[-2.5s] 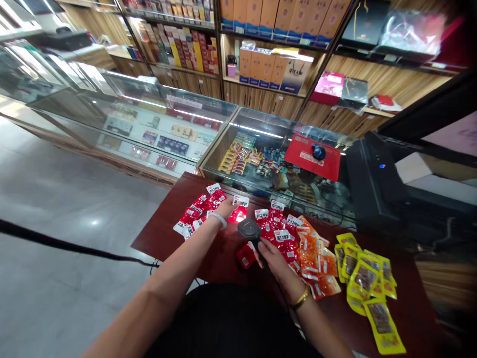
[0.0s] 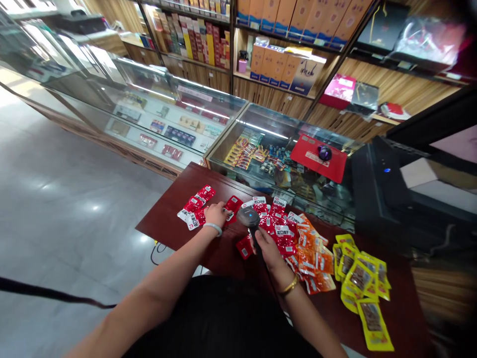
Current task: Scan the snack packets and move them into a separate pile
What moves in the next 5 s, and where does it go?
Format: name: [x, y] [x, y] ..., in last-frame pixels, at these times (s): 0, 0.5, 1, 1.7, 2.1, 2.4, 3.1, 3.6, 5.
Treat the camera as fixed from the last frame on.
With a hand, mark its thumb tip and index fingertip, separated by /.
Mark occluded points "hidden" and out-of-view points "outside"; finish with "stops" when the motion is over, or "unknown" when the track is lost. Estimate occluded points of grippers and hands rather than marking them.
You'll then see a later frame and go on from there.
black handheld barcode scanner: [250, 220] [252, 219] [248, 227] [254, 229] [242, 231] [240, 231] [237, 226] [229, 226] [255, 228]
red snack packet: hidden hidden [227, 222] [236, 226] hidden hidden hidden hidden hidden
red snack packet: hidden hidden hidden hidden [203, 216] [214, 217] [229, 230] hidden hidden
red snack packet: hidden hidden hidden hidden hidden [187, 211] [187, 211] [207, 219] [239, 232]
red snack packet: [206, 194] [206, 194] [206, 194] [206, 194] [206, 194] [206, 194] [206, 194] [206, 194] [238, 209]
left hand: [230, 210]/[226, 207] [234, 212]/[231, 212] [222, 225]/[219, 218] [236, 225]/[234, 223] [205, 220]/[199, 210] [214, 224]/[208, 215] [218, 214]/[213, 206] [208, 224]/[203, 218] [238, 215]/[232, 210]
right hand: [257, 232]/[252, 232] [257, 229]/[253, 233] [255, 239]/[252, 240] [261, 242]/[257, 244] [249, 242]/[245, 242] [246, 241]/[241, 240] [243, 236]/[240, 239] [236, 234]/[233, 234] [261, 240]/[257, 239]

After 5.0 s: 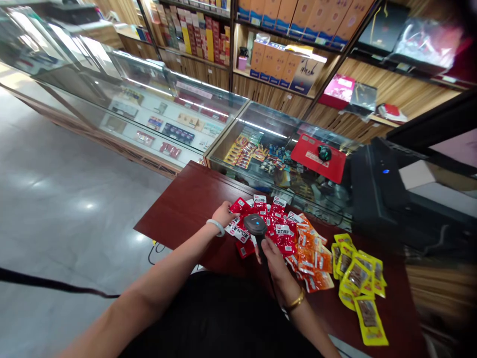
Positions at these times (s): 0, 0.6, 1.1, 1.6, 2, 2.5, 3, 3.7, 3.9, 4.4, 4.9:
black handheld barcode scanner: [256, 228] [263, 232] [278, 247] [271, 248] [232, 221] [228, 221] [240, 222] [227, 218] [227, 220] [244, 225] [252, 230]
red snack packet: hidden [230, 212] [233, 212] [232, 219] [220, 214] [203, 193] [206, 188] stops
red snack packet: hidden hidden hidden hidden hidden hidden [233, 225] [213, 213] [199, 204] [201, 198] [201, 198]
left hand: [238, 215]/[232, 209] [246, 222]/[241, 214] [232, 220]/[231, 207] [231, 221]/[225, 212] [224, 217]/[219, 212] [207, 196]/[202, 190] [233, 224]/[231, 218] [211, 218]/[205, 213] [202, 207]/[194, 204] [226, 211]/[220, 204] [239, 224]/[236, 219]
right hand: [263, 241]/[258, 239] [270, 246]/[263, 247] [286, 262]/[279, 264] [283, 263]/[271, 257] [239, 231]/[234, 231] [232, 231]/[230, 230] [243, 232]/[240, 233] [232, 227]/[230, 225] [233, 230]/[231, 229] [249, 237]/[245, 234] [257, 241]/[252, 242]

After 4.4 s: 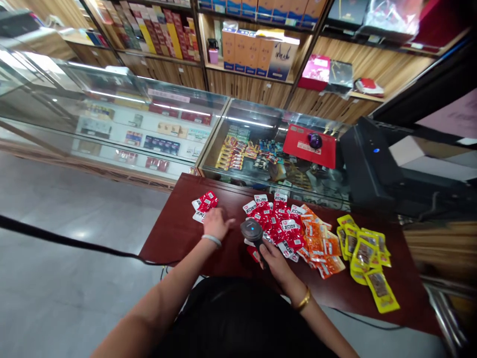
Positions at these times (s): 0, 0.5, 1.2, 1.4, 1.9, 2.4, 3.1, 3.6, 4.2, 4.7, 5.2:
black handheld barcode scanner: [253, 233] [262, 235] [236, 240] [243, 239] [261, 238] [235, 237] [266, 237] [263, 233] [241, 230] [258, 228] [257, 229]
red snack packet: hidden [248, 233] [204, 226] [203, 219] [200, 223] [200, 223] [200, 223] hidden hidden hidden hidden
red snack packet: hidden hidden hidden hidden [247, 234] [218, 236] [205, 230] [205, 230] [205, 230] [205, 230] hidden
red snack packet: hidden hidden hidden hidden hidden hidden [252, 220] [244, 227] [213, 214] [216, 214] hidden
red snack packet: hidden hidden hidden hidden hidden [252, 211] [252, 211] [252, 211] [252, 211] [252, 209] [239, 214]
left hand: [231, 220]/[222, 214] [246, 230]/[242, 225] [202, 230]/[196, 229] [209, 224]/[200, 220] [247, 236]/[242, 230] [220, 240]/[212, 238] [254, 226]/[253, 217] [245, 231]/[239, 225] [216, 219]/[208, 217] [252, 210]/[245, 201] [237, 215]/[230, 207]
right hand: [261, 246]/[255, 241] [270, 247]/[264, 247] [245, 250]/[242, 246] [252, 250]/[248, 245] [269, 251]/[263, 247] [244, 248]/[240, 244] [274, 250]/[268, 246] [270, 246]/[264, 243] [250, 240]/[246, 236] [266, 237]/[261, 238] [265, 237]/[259, 236]

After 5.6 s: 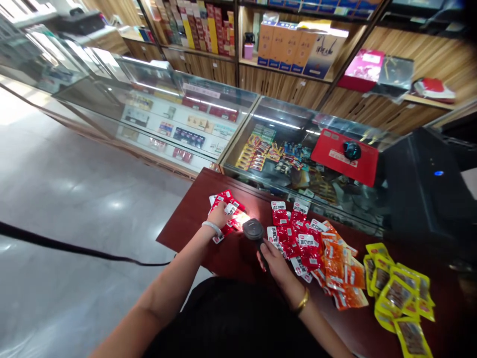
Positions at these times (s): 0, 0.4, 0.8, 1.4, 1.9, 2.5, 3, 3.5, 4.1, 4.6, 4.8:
black handheld barcode scanner: [254, 233] [259, 236] [283, 242] [279, 241] [256, 241] [287, 245] [292, 252] [256, 242] [271, 247] [294, 254] [278, 252]
red snack packet: [279, 212] [279, 212] [281, 210] [266, 208] [230, 212] [218, 215] [218, 215] [218, 215] hidden hidden hidden
red snack packet: [236, 215] [230, 207] [231, 207] [231, 207] hidden hidden hidden hidden hidden hidden hidden
red snack packet: [277, 237] [277, 237] [277, 237] [277, 237] [277, 237] [277, 237] [271, 235] [239, 233] [235, 212] stops
red snack packet: [264, 259] [264, 259] [264, 259] [264, 259] [264, 259] [264, 259] [264, 259] [264, 259] [264, 259] [263, 245] [252, 237]
left hand: [232, 216]/[227, 208] [227, 206]/[219, 197] [284, 211]/[271, 205] [267, 212]/[261, 207] [232, 217]/[224, 214] [263, 231]/[259, 220] [268, 239]/[263, 228] [239, 236]/[233, 230] [245, 230]/[239, 220] [259, 251]/[255, 243] [250, 242]/[245, 237]
right hand: [261, 244]/[257, 240] [267, 248]/[261, 245] [289, 256]/[281, 251] [287, 256]/[280, 250] [265, 253]/[259, 247] [293, 261]/[286, 258] [298, 268]/[290, 266] [264, 256]/[259, 248] [279, 263]/[274, 257] [299, 269]/[292, 268] [285, 267]/[279, 261]

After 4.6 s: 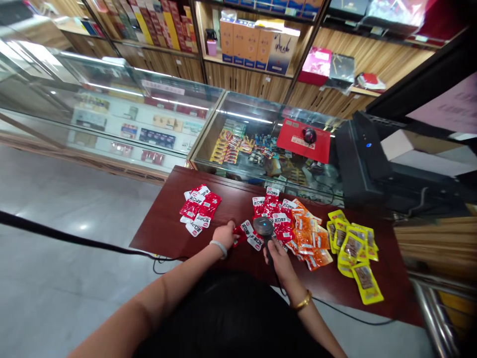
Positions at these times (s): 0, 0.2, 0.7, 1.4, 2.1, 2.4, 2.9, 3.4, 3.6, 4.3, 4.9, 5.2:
black handheld barcode scanner: [265, 230] [251, 232] [223, 237] [261, 228] [266, 234] [245, 231] [231, 228] [271, 233] [276, 235] [242, 231] [255, 232] [273, 239]
red snack packet: [242, 232] [231, 226] [219, 217] [201, 204] [201, 204] hidden hidden hidden hidden hidden hidden hidden
red snack packet: [257, 242] [257, 242] [257, 242] [257, 242] [250, 231] [232, 233] [203, 222] hidden hidden hidden hidden hidden
red snack packet: hidden hidden hidden [259, 207] [259, 207] [259, 207] [259, 207] [261, 205] [261, 206] [221, 216] hidden hidden
left hand: [237, 237]/[233, 230] [228, 230]/[223, 226] unknown
right hand: [269, 241]/[265, 243] [257, 242]/[254, 240] [231, 244]/[229, 241] [266, 240]/[262, 243] [272, 245]/[266, 244] [253, 240]/[248, 237] [239, 236]/[236, 234] [278, 243]/[271, 242] [283, 246]/[275, 244] [251, 240]/[246, 238] [262, 241]/[257, 239] [280, 250]/[272, 246]

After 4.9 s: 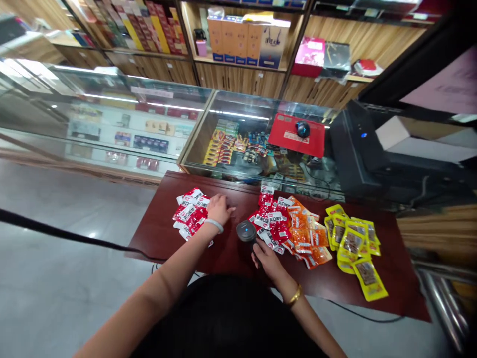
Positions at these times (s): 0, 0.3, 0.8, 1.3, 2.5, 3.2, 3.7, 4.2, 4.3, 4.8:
black handheld barcode scanner: [247, 234] [266, 240] [271, 238] [235, 232] [268, 242] [257, 234] [233, 233] [242, 236] [248, 237] [269, 243]
red snack packet: [267, 196] [267, 196] [264, 198] [220, 206] [205, 207] hidden hidden hidden hidden hidden
red snack packet: hidden hidden hidden hidden [266, 210] [247, 218] [216, 222] [206, 215] [197, 226] hidden
left hand: [233, 207]/[227, 197] [269, 198]/[258, 197] [259, 200]/[256, 199] [215, 210]/[211, 211] [269, 215]/[258, 207] [243, 219]/[239, 217] [211, 224]/[207, 224] [210, 217]/[206, 210] [228, 219]/[226, 211] [252, 229]/[256, 216]
right hand: [254, 244]/[250, 241] [273, 252]/[267, 247] [277, 249]/[271, 244] [243, 242]/[239, 239] [273, 254]/[267, 251] [262, 247]/[259, 245] [240, 243]/[238, 240] [247, 247]/[245, 243] [253, 248]/[251, 245] [274, 255]/[269, 250]

